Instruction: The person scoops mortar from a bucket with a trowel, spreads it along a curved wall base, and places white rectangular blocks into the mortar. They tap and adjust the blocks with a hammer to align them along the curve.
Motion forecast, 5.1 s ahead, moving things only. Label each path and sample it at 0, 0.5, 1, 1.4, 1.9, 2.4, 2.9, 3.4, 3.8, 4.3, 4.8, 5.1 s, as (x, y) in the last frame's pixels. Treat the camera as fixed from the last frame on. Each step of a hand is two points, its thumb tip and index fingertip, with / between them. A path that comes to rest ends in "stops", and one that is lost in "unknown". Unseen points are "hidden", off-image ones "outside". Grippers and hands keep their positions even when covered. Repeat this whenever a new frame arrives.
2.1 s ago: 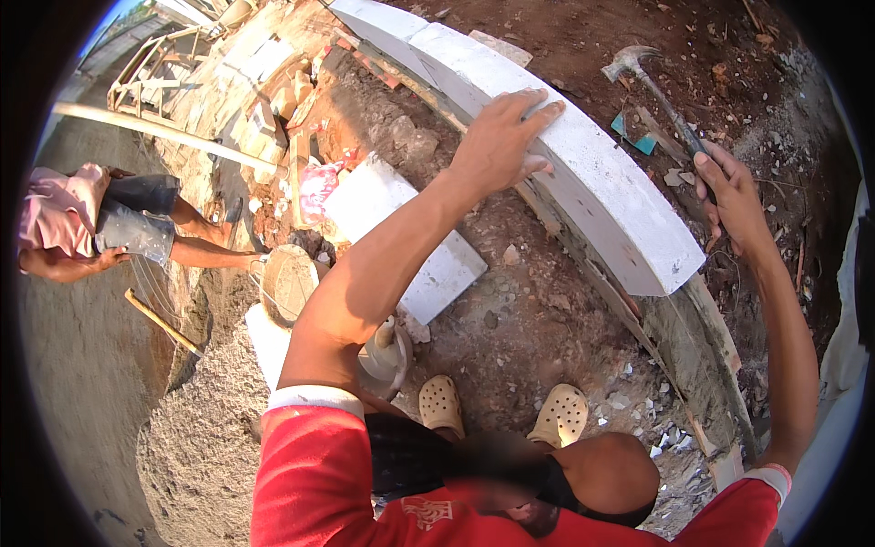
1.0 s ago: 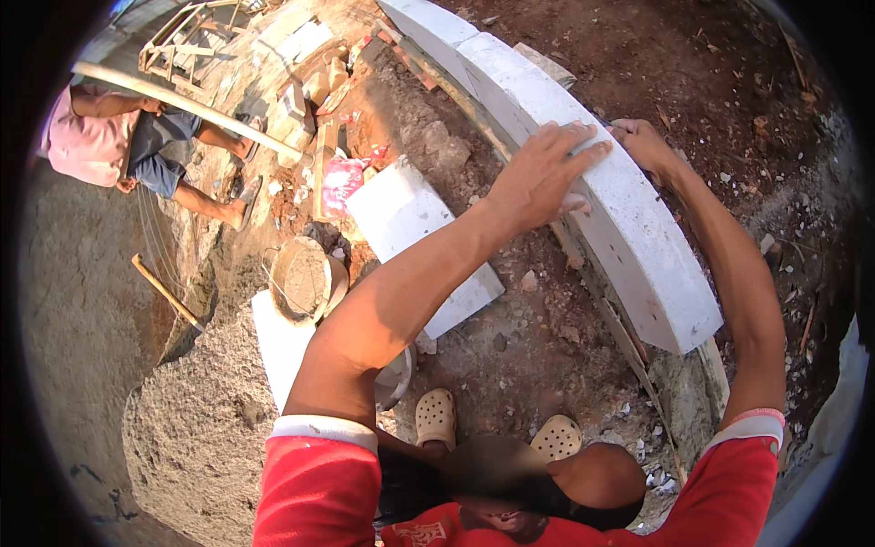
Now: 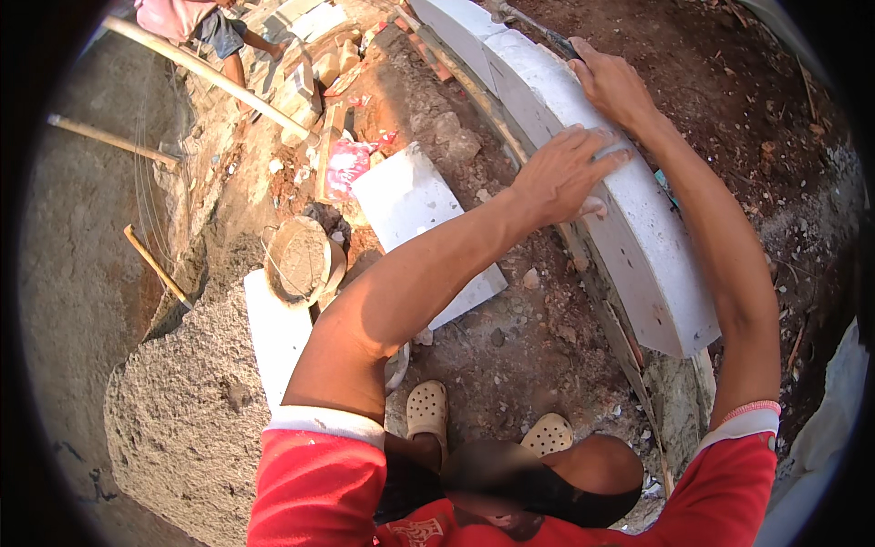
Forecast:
claw hammer with black grip: (536, 27) (655, 95) (757, 340) (722, 378) (715, 374) (781, 405) (564, 389) (515, 387) (529, 398) stops
white rectangular block: (612, 205) (625, 216) (620, 217) (621, 215) (619, 218) (624, 224) (620, 216) (627, 218) (616, 210) (610, 229) (631, 235) (620, 213)
left hand: (602, 205)/(628, 154) (600, 198)/(628, 153) (593, 187)/(626, 149) (592, 186)/(626, 148) (591, 183)/(627, 148) (596, 206)/(638, 166) (601, 213)/(634, 164) (602, 226)/(636, 165) (584, 227)/(624, 162) (522, 138)/(582, 89) (551, 146)/(608, 99) (578, 187)/(617, 114)
right hand: (573, 66)/(575, 45) (683, 139)/(684, 112) (761, 377)/(762, 359) (727, 383)/(727, 371) (719, 379)/(720, 367) (753, 464)/(766, 439) (564, 426)/(573, 414) (517, 421)/(527, 410) (576, 389)/(603, 376) (621, 347)/(671, 335) (631, 331)/(674, 315) (640, 329)/(671, 318)

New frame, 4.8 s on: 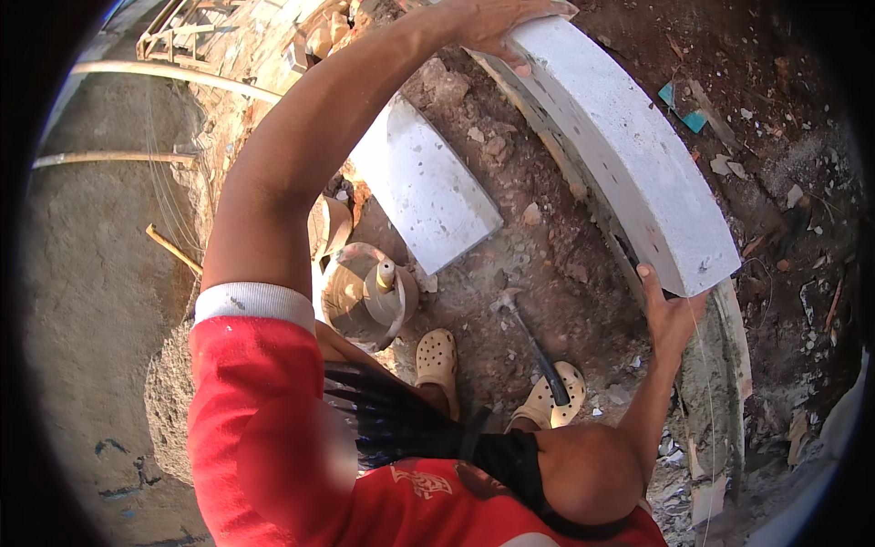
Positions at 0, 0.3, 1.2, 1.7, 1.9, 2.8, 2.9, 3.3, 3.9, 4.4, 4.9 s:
claw hammer with black grip: (536, 347) (536, 347) (536, 347) (530, 330) (530, 331) outside outside outside (636, 14) (630, 25) (625, 35)
white rectangular block: (626, 153) (611, 130) (602, 112) (612, 124) (606, 128) (602, 122) (598, 123) (596, 122) (603, 110) stops
left hand: (519, 67)/(570, 7) (555, 104)/(586, 22) (574, 117)/(594, 58) (566, 106)/(586, 56) (569, 102)/(586, 56) (578, 104)/(593, 60) (578, 104)/(593, 61) (578, 105)/(591, 60) (586, 117)/(597, 62) stops
right hand: (642, 267)/(693, 250) (653, 265)/(690, 254) (562, 346)/(583, 323) (532, 353)/(545, 335) (531, 352)/(543, 336) (611, 26)/(623, 5) (593, 8)/outside (583, 17)/(589, 3) (653, 41)/(659, 40) (609, 61)/(601, 61) (646, 56)/(645, 55)

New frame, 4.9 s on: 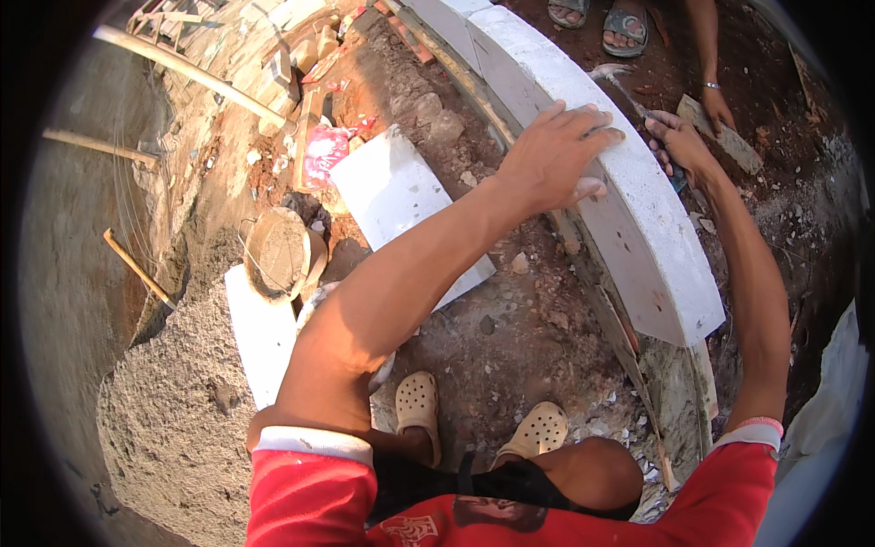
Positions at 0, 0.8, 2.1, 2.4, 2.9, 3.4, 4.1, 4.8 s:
claw hammer with black grip: (634, 105) (676, 115) (707, 349) (707, 354) (707, 354) (758, 342) (602, 378) (531, 369)
white rectangular block: (618, 185) (618, 186) (609, 204) (608, 203) (611, 203) (613, 189) (613, 185) (609, 181)
left hand: (601, 186)/(619, 138) (599, 185)/(616, 132) (572, 153)/(606, 115) (567, 139)/(602, 108) (562, 132)/(600, 106) (563, 141)/(599, 108) (561, 142)/(594, 107) (700, 149)/(674, 135)
right hand: (647, 125)/(643, 121) (692, 150)/(693, 128) (715, 365)/(718, 345) (709, 373)/(711, 354) (711, 376)/(714, 355) (752, 398)/(760, 372) (603, 429)/(612, 403) (532, 406)/(539, 387)

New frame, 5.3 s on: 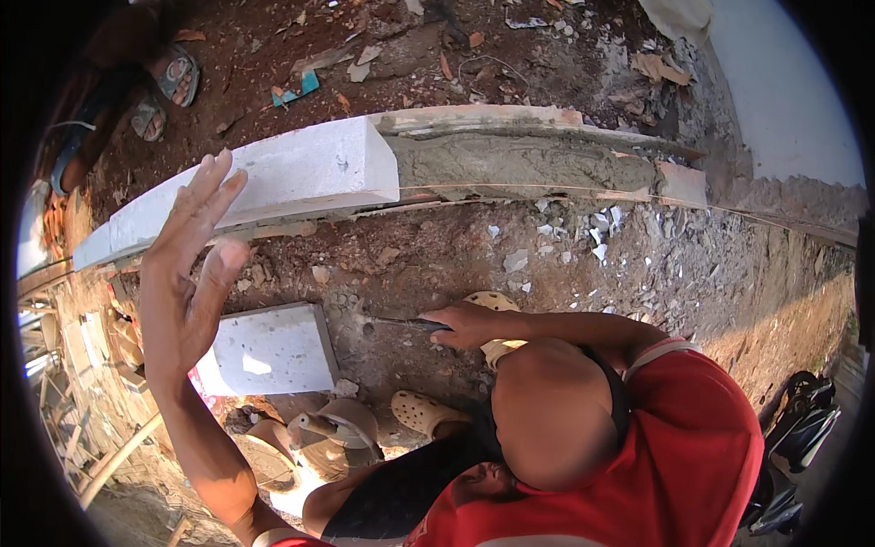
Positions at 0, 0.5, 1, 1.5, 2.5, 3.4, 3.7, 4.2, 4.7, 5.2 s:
trowel with wooden handle: (328, 431) (328, 431) (328, 431) (333, 440) (333, 365) (493, 323) (599, 344) (598, 245) (563, 209) (528, 223)
mortar bucket with wire handle: (269, 455) (269, 455) (269, 455) (269, 455) (269, 455) (262, 447) (251, 456) (238, 505) (426, 368) (466, 345)
left hand: (228, 245)/(232, 183) (313, 445)/(290, 398) (299, 501)/(291, 504) (351, 481)/(359, 483) (339, 479)/(342, 461) (229, 482)/(236, 480) (208, 498)/(215, 498) outside (348, 446)/(363, 466) (421, 403)/(439, 415)
right hand: (434, 339)/(422, 316) (435, 349)/(428, 322) (384, 347)/(362, 325) (334, 436)/(324, 412) (373, 350)/(337, 349) (521, 370)/(504, 327) (614, 391)/(612, 338) (591, 292)/(609, 257) (564, 242)/(549, 244) (523, 224)/(509, 241)

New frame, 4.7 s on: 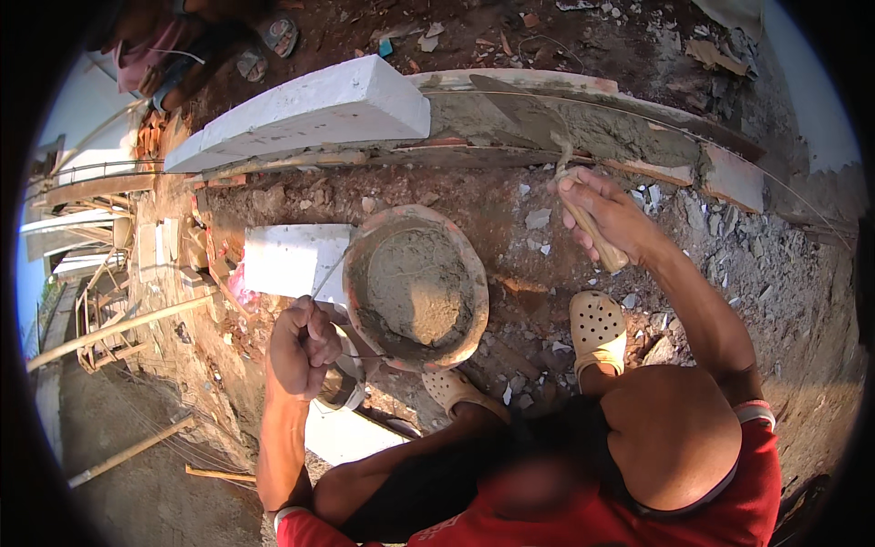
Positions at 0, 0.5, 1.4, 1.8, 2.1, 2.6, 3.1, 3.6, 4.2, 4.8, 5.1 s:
trowel with wooden handle: (561, 148) (529, 161) (548, 149) (522, 151) (510, 146) (492, 156) (496, 165) (726, 165) (583, 112) (617, 128) (643, 138)
mortar bucket with wire handle: (414, 287) (462, 279) (474, 278) (479, 280) (479, 282) (484, 280) (480, 283) (463, 278) stops
left hand: (303, 307)/(307, 330) (381, 296)/(394, 316) (384, 203)/(387, 197) (425, 142)/(432, 141) (422, 139)/(435, 141) (421, 140)/(439, 134) (431, 144)/(437, 139) (377, 209)/(389, 192) (386, 252)/(397, 242) (386, 247)/(391, 235) (371, 248)/(378, 239)
right hand: (564, 184)/(556, 191) (527, 164)/(518, 184) (562, 148)/(547, 170) (530, 152)/(522, 176) (517, 151)/(508, 172) (504, 158)/(498, 181) (522, 163)/(503, 188) (724, 215)/(713, 211) (620, 153)/(615, 121) (670, 166)/(656, 130) (689, 178)/(673, 144)

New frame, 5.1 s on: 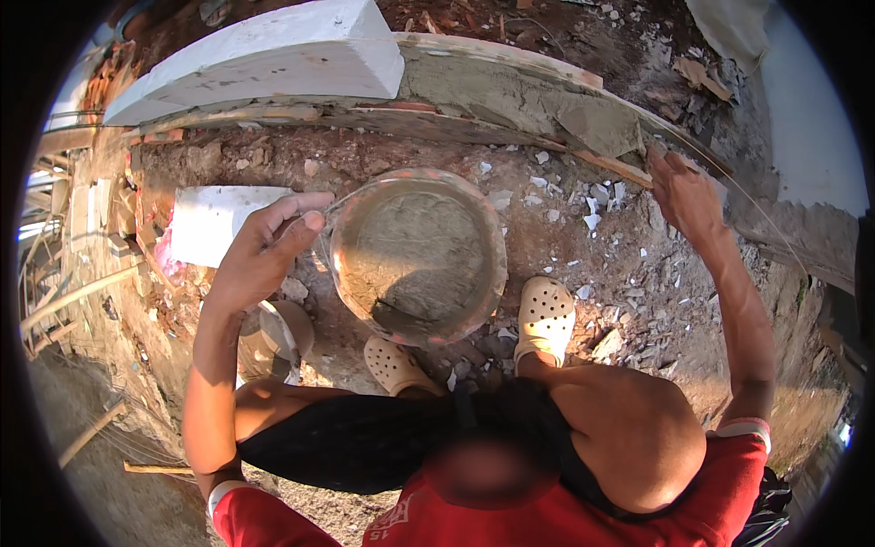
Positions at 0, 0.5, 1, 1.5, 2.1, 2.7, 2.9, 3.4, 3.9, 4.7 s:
trowel with wooden handle: (622, 137) (652, 158) (641, 161) (659, 166) (659, 167) (559, 168) (582, 176) (643, 185) (625, 145) (649, 190)
left hand: (324, 216)/(328, 205) (321, 211)/(325, 201) (332, 206)/(339, 199) (312, 202)/(322, 193) (316, 205)/(326, 196) (318, 199)/(327, 194) (317, 201)/(328, 194) (318, 199)/(329, 194) (326, 203)/(322, 202) (325, 219)/(321, 227)
right hand: (660, 183)/(650, 148) (672, 208)/(669, 173) (659, 200)/(656, 165) (678, 217)/(678, 185) (678, 214)/(678, 181) (560, 216)/(576, 202) (586, 224)/(600, 215) (650, 226)/(652, 223) (620, 186)/(631, 175) (656, 211)/(644, 221)

